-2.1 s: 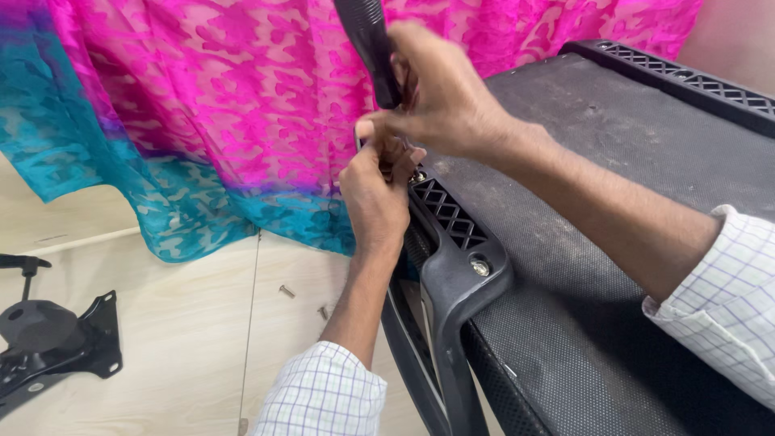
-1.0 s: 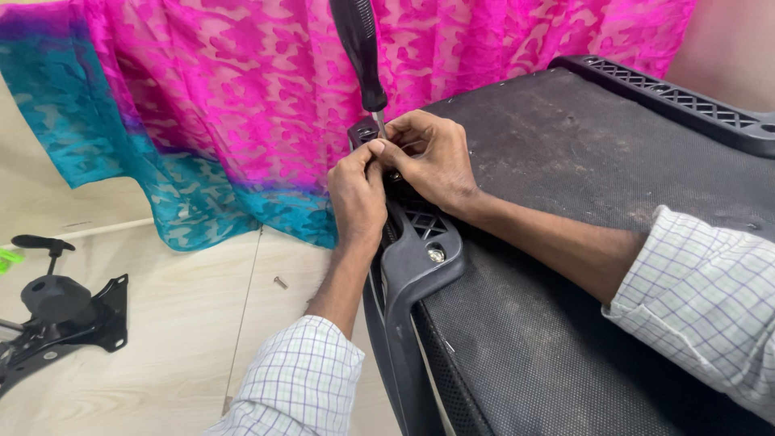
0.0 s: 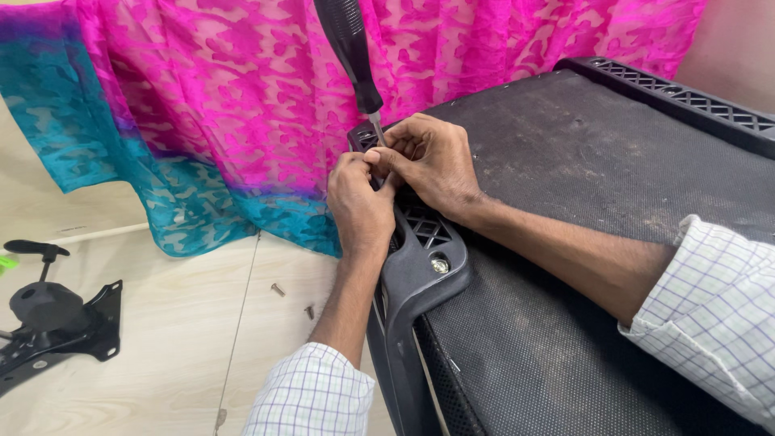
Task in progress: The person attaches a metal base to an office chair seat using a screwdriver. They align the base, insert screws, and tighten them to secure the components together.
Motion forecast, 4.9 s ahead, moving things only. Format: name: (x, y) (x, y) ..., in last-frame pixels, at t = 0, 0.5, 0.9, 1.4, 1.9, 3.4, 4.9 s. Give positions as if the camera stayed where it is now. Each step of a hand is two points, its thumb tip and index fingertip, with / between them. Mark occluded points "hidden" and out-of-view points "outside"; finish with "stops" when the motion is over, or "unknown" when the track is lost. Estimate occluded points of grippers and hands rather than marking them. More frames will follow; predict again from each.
black-handled screwdriver: (364, 87) (369, 90) (372, 90) (344, 89) (373, 72) (373, 76) (385, 79)
left hand: (400, 169)/(378, 176) (395, 168)/(380, 172) (398, 173)/(374, 169) (393, 163)/(378, 163) (403, 168)/(386, 174) (403, 158)/(387, 162) (405, 169)/(390, 167)
right hand: (373, 154)/(385, 146) (376, 148)/(370, 139) (371, 155)/(390, 149) (378, 150)/(377, 139) (379, 104)/(387, 72) (374, 102)/(351, 70) (371, 114)/(366, 75)

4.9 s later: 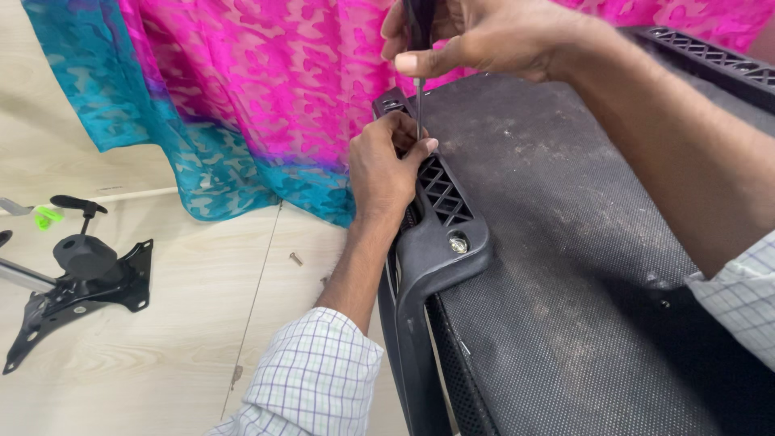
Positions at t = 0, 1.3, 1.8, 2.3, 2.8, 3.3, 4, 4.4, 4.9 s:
black-handled screwdriver: (419, 41) (410, 40) (410, 42) (413, 44) (397, 46) (417, 41) (413, 39) (410, 52) (424, 50)
left hand: (433, 144)/(418, 141) (437, 140)/(421, 137) (438, 135)/(416, 136) (435, 130)/(415, 135) (418, 120)/(418, 126) (436, 134)/(414, 134) (438, 141)/(417, 127) stops
right hand: (401, 79)/(399, 37) (402, 71)/(402, 1) (396, 78)/(396, 31) (395, 84)/(397, 0) (394, 60)/outside (389, 81)/outside (394, 73)/outside (399, 87)/(386, 23) (420, 78)/(408, 3)

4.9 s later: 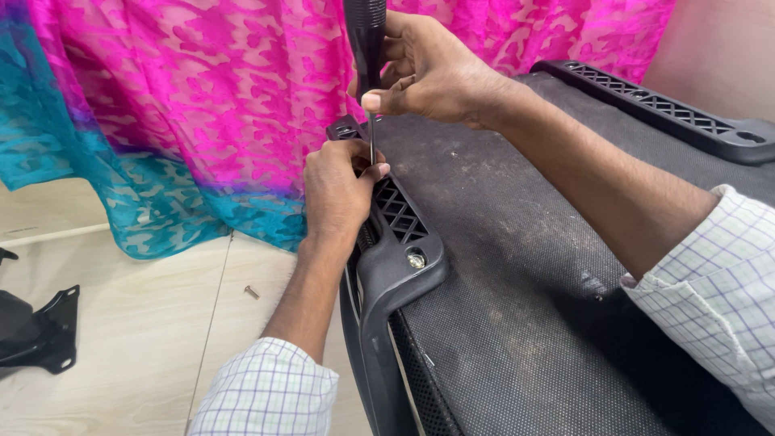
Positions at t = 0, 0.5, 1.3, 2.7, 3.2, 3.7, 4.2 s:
black-handled screwdriver: (368, 80) (370, 80) (362, 76) (353, 76) (344, 69) stops
left hand: (386, 166)/(378, 157) (384, 148)/(369, 149) (367, 154)/(376, 149) (379, 146)/(374, 148) (375, 142)/(378, 149) (383, 141)/(368, 149) (375, 139)/(369, 153)
right hand: (366, 106)/(350, 38) (339, 112)/(359, 60) (327, 97)/(334, 31) (326, 46)/outside (334, 66)/outside (333, 80)/outside (333, 98)/outside

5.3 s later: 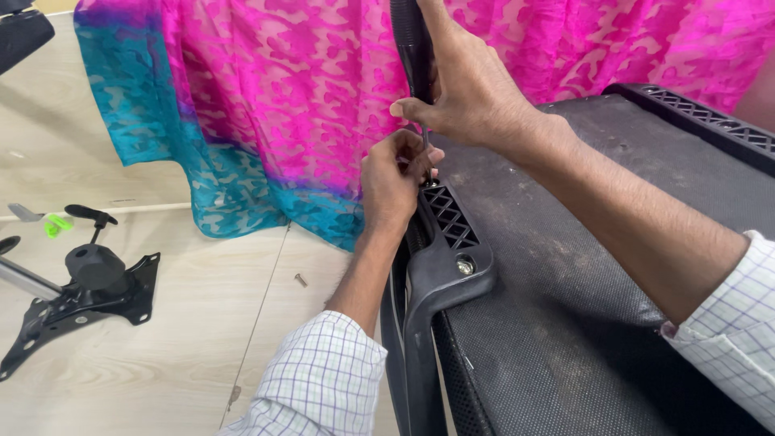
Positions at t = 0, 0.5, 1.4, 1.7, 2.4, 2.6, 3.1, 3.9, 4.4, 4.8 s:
right hand: (398, 107)/outside (421, 97)/outside (404, 90)/outside (409, 92)/(422, 23) (384, 97)/(387, 36) (402, 89)/(390, 19) (396, 93)/(396, 2) (410, 87)/(430, 9) (412, 86)/outside (423, 99)/(427, 9)

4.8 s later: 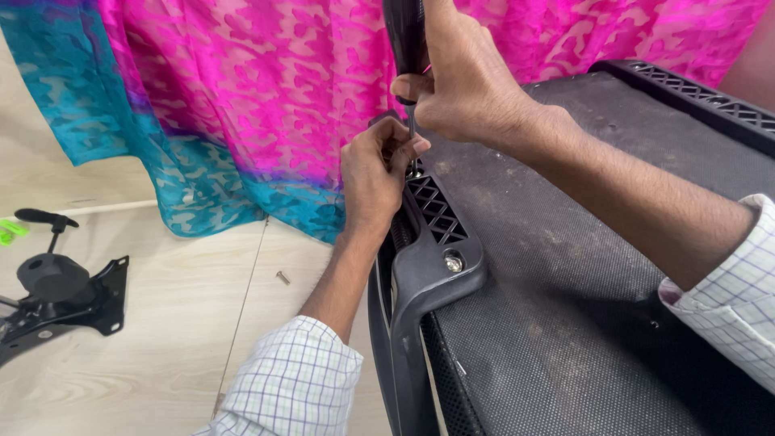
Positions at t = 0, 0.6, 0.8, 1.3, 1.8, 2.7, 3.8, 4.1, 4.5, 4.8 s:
black-handled screwdriver: (408, 73) (414, 65) (405, 65) (402, 71) (414, 67) (408, 68) (407, 69) (417, 63) (421, 65) (427, 56)
left hand: (427, 143)/(409, 152) (432, 137)/(416, 142) (432, 137)/(416, 145) (429, 131)/(418, 146) (430, 128)/(423, 142) (427, 131)/(421, 150) (433, 164)/(413, 152) (436, 163)/(414, 164) (436, 157)/(423, 153) (426, 154)/(421, 148)
right hand: (409, 79)/outside (408, 80)/outside (397, 77)/outside (398, 73)/(397, 23) (403, 69)/outside (397, 69)/outside (389, 104)/(405, 63) (393, 90)/(396, 40) (401, 93)/(403, 43) (409, 75)/(402, 42)

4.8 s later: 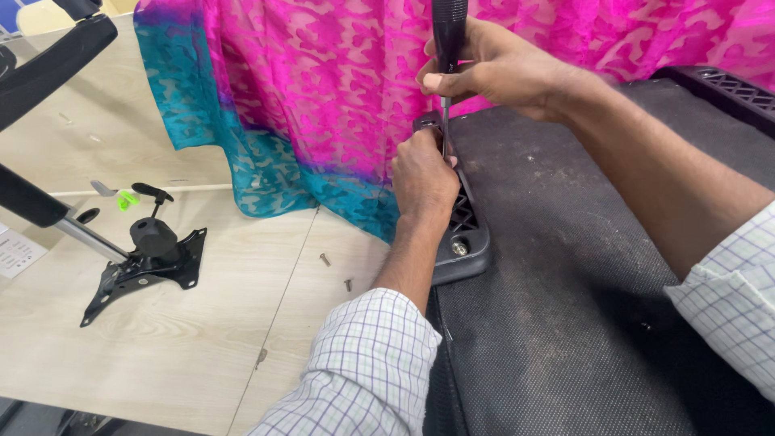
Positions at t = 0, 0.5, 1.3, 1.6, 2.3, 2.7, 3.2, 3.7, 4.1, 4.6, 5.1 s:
black-handled screwdriver: (447, 65) (432, 79) (441, 68) (437, 72) (429, 75) (433, 74) (432, 76) (462, 72) (460, 119) (468, 125) (466, 128)
left hand: (447, 155)/(443, 149) (449, 158)/(445, 153) (449, 154)/(445, 150) (448, 153)/(444, 151) (445, 152)/(443, 155) (444, 151)/(446, 153) (443, 153)/(444, 157) (474, 204)/(460, 196) (483, 242)/(473, 224) (482, 243)/(474, 234) (484, 241)/(472, 233)
right hand: (427, 82)/(427, 52) (410, 102)/(437, 47) (419, 88)/(439, 51) (422, 94)/(435, 55) (410, 103)/(426, 68) (412, 94)/(419, 55) (413, 98)/(420, 66) (448, 83)/(445, 50) (447, 142)/(448, 98) (458, 157)/(450, 95) (449, 171)/(449, 110)

